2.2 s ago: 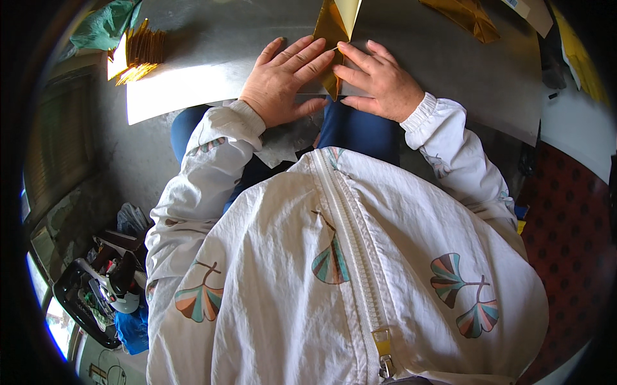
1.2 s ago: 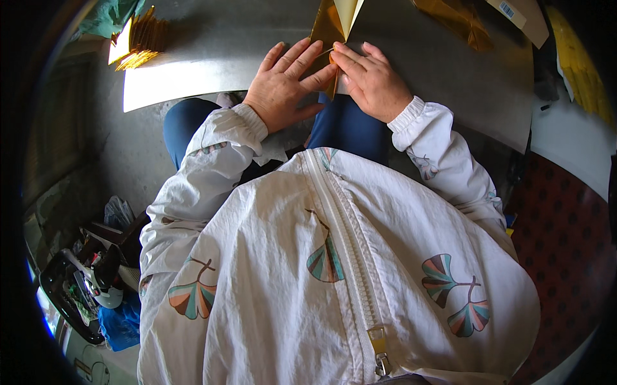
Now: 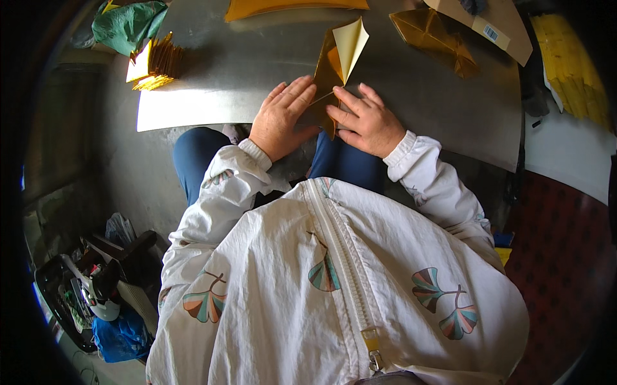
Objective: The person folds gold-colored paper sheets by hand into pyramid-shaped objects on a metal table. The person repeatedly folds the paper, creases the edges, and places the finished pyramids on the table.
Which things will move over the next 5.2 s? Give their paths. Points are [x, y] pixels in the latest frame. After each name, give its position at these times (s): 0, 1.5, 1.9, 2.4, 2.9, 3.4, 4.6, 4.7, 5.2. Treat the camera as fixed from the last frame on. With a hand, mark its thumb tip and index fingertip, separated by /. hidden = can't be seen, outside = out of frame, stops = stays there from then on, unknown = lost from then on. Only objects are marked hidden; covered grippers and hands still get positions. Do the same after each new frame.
partly folded gold paper sheet: [333, 75] [339, 53] [345, 54] [345, 54] [348, 54] [351, 67] [360, 67] stops
left hand: [313, 129]/[317, 84] [324, 82]/[320, 75] [327, 86]/[326, 78] [328, 89]/[327, 84] [327, 90]/[329, 85] [330, 99]/[334, 86] [313, 94]/[313, 85] [314, 94]/[314, 85] [322, 89]/[319, 85]
right hand: [339, 131]/[329, 108] [331, 78]/[326, 77] [330, 81]/[328, 80] [330, 84]/[334, 83] [326, 84]/[335, 85] [345, 103]/[344, 88] [351, 86]/[354, 93] [351, 86]/[354, 94] [354, 85]/[359, 88]

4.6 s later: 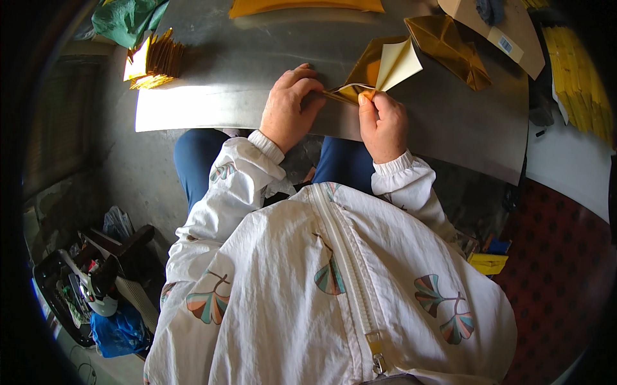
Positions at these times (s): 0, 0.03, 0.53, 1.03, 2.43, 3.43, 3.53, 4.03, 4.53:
left hand: [320, 99]/[321, 90] [321, 99]/[321, 90] [330, 94]/[327, 89] [331, 93]/[325, 88] unknown
right hand: [361, 94]/[363, 101] [361, 94]/[363, 101] [363, 92]/[368, 95] [364, 92]/[367, 93] [364, 94]/[373, 86] [353, 126]/[359, 101] [351, 127]/[359, 103] [352, 124]/[362, 102] [359, 123]/[365, 102]

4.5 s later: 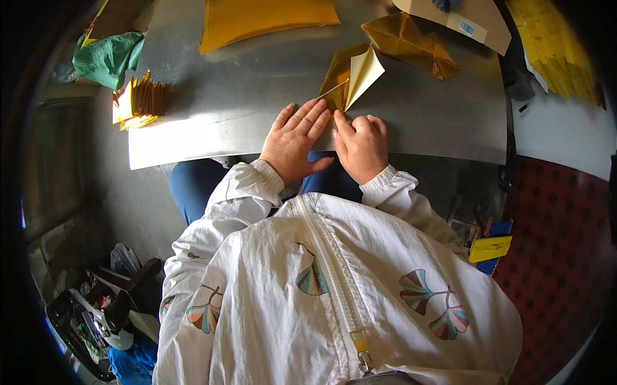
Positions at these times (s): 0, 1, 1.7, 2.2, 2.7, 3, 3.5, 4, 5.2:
partly folded gold paper sheet: [344, 82] [341, 97] [320, 115] [320, 113] [319, 114] [314, 134] [330, 110] [324, 117] [317, 120]
left hand: [326, 158]/[326, 108] [336, 152]/[342, 109] [315, 157]/[319, 119] [312, 154]/[321, 118] [317, 150]/[319, 123] [298, 154]/[310, 143] [300, 101]/[310, 93] [314, 146]/[321, 125] [311, 150]/[313, 138]
right hand: [335, 133]/[337, 113] [335, 129]/[339, 106] [349, 156]/[343, 133] [355, 144]/[339, 124] [348, 144]/[339, 133] [342, 157]/[333, 148] [327, 128]/[324, 122] [336, 135]/[329, 140] [345, 140]/[329, 129]

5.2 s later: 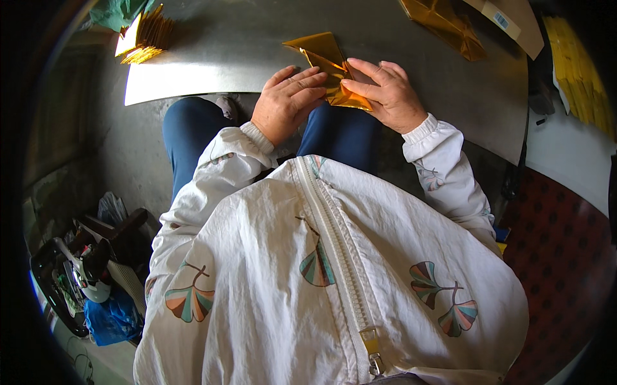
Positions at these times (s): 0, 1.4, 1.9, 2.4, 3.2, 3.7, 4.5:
partly folded gold paper sheet: [330, 71] [322, 61] [326, 59] [325, 64] [322, 61] stops
left hand: [318, 101]/[323, 89] [317, 93]/[311, 87] [319, 82]/[320, 74] [316, 103]/[313, 85] [308, 95]/[307, 83] [311, 103]/[314, 63] [315, 103]/[317, 77]
right hand: [357, 98]/[342, 82] [338, 77]/[346, 78] [339, 78]/[347, 80] [345, 74]/[350, 83] [341, 69]/[348, 76] [333, 78]/[342, 84] [329, 78]/[344, 86]

